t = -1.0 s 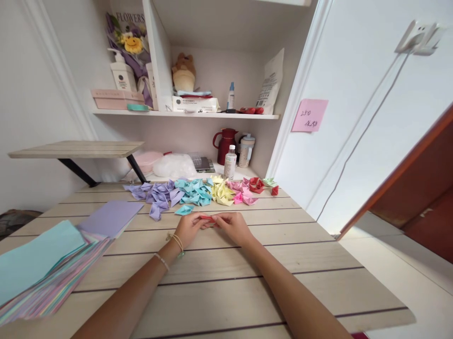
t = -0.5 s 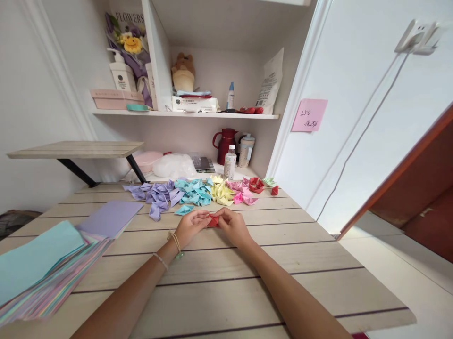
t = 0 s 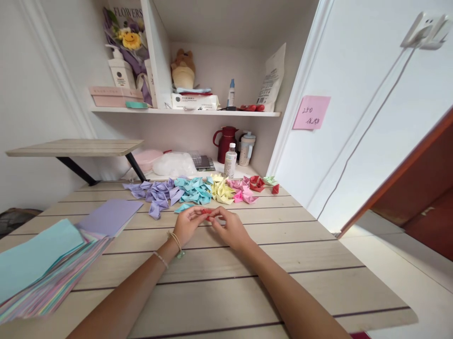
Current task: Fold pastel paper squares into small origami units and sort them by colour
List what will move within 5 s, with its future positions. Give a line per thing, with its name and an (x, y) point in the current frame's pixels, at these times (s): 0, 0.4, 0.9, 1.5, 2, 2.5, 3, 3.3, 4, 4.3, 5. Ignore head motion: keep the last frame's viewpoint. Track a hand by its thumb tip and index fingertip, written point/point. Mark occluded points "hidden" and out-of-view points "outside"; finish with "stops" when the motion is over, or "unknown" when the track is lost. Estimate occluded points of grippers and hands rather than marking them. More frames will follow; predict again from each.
red origami paper boat: (208, 214) (207, 225) (209, 225) (208, 227) (207, 219) (210, 218) (208, 214) (210, 206) (273, 198) (269, 202) (269, 202)
light blue paper square: (37, 256) (37, 256) (37, 256) (37, 256) (37, 256) (37, 256) (37, 256) (37, 256) (37, 256) (37, 256) (96, 253)
left hand: (208, 216)/(209, 211) (210, 219)/(210, 221) (210, 220)/(210, 221) (207, 216)/(207, 218) (206, 212)/(206, 208) (209, 217)/(208, 213) (205, 212)/(203, 208) (205, 211)/(202, 204) (210, 218)/(209, 215) stops
right hand: (214, 220)/(210, 217) (215, 220)/(210, 221) (216, 222)/(212, 224) (215, 226)/(212, 228) (216, 218)/(213, 218) (214, 215)/(212, 213) (212, 221)/(214, 214) (223, 211)/(222, 209) (254, 211)/(255, 198) (119, 242)/(109, 232) (130, 227)/(120, 234)

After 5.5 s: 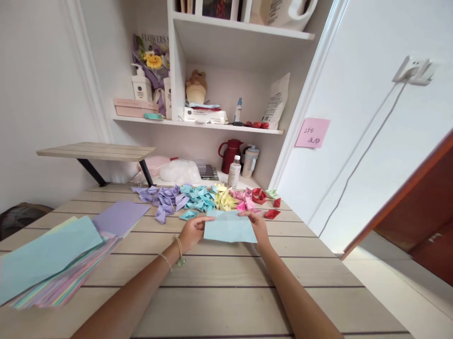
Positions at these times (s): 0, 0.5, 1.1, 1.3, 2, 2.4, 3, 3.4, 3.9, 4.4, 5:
light blue paper square: (230, 227) (217, 214) (218, 214) (213, 217) (217, 215) (218, 213) (220, 220) (220, 222) (221, 227) (224, 235) (215, 241)
left hand: (215, 234)/(215, 219) (208, 219)/(198, 212) (216, 226)/(215, 219) (216, 228)/(214, 219) (217, 227)/(204, 207) (215, 223)/(217, 221) (220, 233)/(218, 227) (217, 227)/(213, 215) (216, 227)/(214, 226) (217, 229)/(217, 228) (216, 227)/(214, 220)
right hand: (240, 220)/(238, 216) (230, 224)/(228, 221) (227, 223)/(221, 221) (222, 236)/(224, 210) (228, 224)/(228, 215) (224, 230)/(224, 219) (225, 227)/(227, 229) (229, 224)/(226, 227) (229, 225)/(229, 236) (225, 234)/(220, 226) (223, 240)/(218, 234)

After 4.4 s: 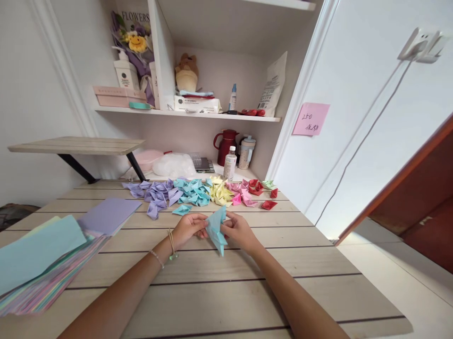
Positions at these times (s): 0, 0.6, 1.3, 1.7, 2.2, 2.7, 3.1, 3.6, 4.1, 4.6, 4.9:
light blue paper square: (217, 229) (208, 235) (216, 225) (215, 223) (206, 217) (209, 220) (210, 223) (213, 225) (213, 221) (213, 225) (213, 219)
left hand: (210, 223)/(210, 222) (208, 222)/(207, 214) (211, 226)/(211, 222) (211, 225)/(209, 219) (210, 221)/(210, 217) (211, 222)/(210, 218) (211, 224)/(210, 219) (210, 223)/(215, 209) (207, 218)/(208, 220) stops
right hand: (218, 228)/(213, 220) (217, 235)/(211, 228) (221, 219)/(223, 220) (220, 220)/(220, 216) (217, 224)/(212, 222) (217, 223)/(212, 220) (218, 224)/(211, 221) (219, 221)/(216, 213) (220, 219)/(218, 221) (219, 220)/(219, 220) (217, 226)/(216, 216)

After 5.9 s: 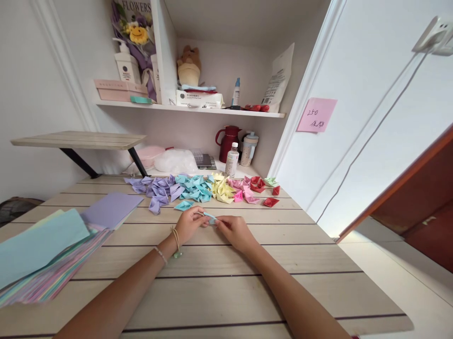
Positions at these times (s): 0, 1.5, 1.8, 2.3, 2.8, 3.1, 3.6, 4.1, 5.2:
light blue paper square: (211, 218) (214, 219) (213, 217) (214, 217) (214, 223) (212, 226) (213, 229) (212, 228) (208, 226)
left hand: (211, 219)/(207, 216) (213, 218)/(211, 220) (211, 215)/(212, 219) (214, 222)/(215, 219) (213, 221)/(214, 220) (213, 221)/(216, 224) (214, 222)/(215, 228) (212, 217)/(211, 220) (208, 213)/(207, 214)
right hand: (218, 222)/(214, 228) (218, 220)/(216, 219) (219, 217)/(216, 212) (217, 221)/(218, 216) (217, 221)/(216, 221) (219, 223)/(216, 222) (220, 226)/(220, 227) (219, 227)/(219, 229) (213, 233)/(209, 221)

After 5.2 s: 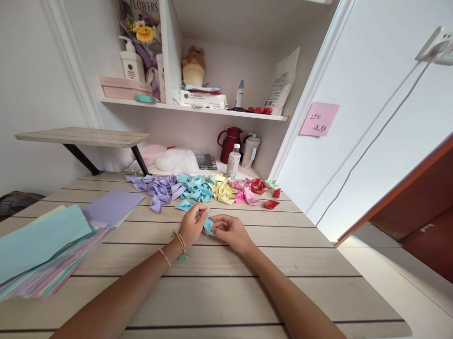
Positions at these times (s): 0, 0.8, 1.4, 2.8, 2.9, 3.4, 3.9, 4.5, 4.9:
light blue paper square: (209, 226) (212, 226) (213, 226) (214, 212) (210, 212) (216, 208) (202, 199) stops
light blue paper square: (43, 241) (43, 241) (43, 241) (43, 241) (43, 241) (43, 241) (43, 241) (85, 238) (33, 256)
pink paper square: hidden hidden hidden hidden hidden hidden hidden (47, 269) (12, 290)
left hand: (209, 213)/(209, 214) (213, 216)/(213, 217) (213, 216)/(213, 217) (213, 216)/(211, 214) (215, 221)/(212, 209) (216, 231)/(207, 202) (216, 231)/(213, 211) stops
right hand: (214, 233)/(210, 221) (212, 228)/(216, 222) (215, 226)/(214, 224) (225, 217)/(223, 211) (226, 217)/(223, 215) (222, 214)/(222, 213) (128, 228)/(122, 210) (115, 227)/(112, 227) (54, 261)/(73, 252)

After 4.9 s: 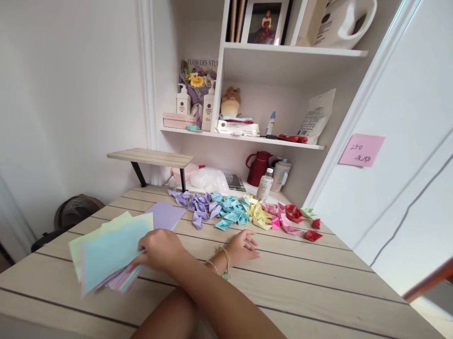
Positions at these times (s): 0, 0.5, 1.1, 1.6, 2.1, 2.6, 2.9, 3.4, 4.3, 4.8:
light blue paper square: (115, 250) (120, 241) (268, 244) (261, 230) (261, 231) (257, 226) (251, 228) (263, 242) (259, 225) (262, 234)
pink paper square: (106, 277) (113, 266) (121, 248) stops
left hand: (261, 259)/(255, 237) (262, 259)/(256, 237) (260, 248)/(250, 220) (253, 234)/(249, 232) (253, 232)/(248, 230) (248, 227)/(239, 223) (252, 231)/(250, 228) (256, 237)/(255, 233) (256, 234)/(253, 239) (256, 239)/(253, 230)
right hand: (132, 258)/(143, 252) (144, 250)/(146, 252) (279, 241)/(277, 238) (276, 243)/(268, 234) (276, 242)/(267, 234) (276, 237)/(272, 224) (267, 250)/(262, 226) (269, 254)/(261, 236) (267, 243)/(263, 243) (268, 247)/(265, 240)

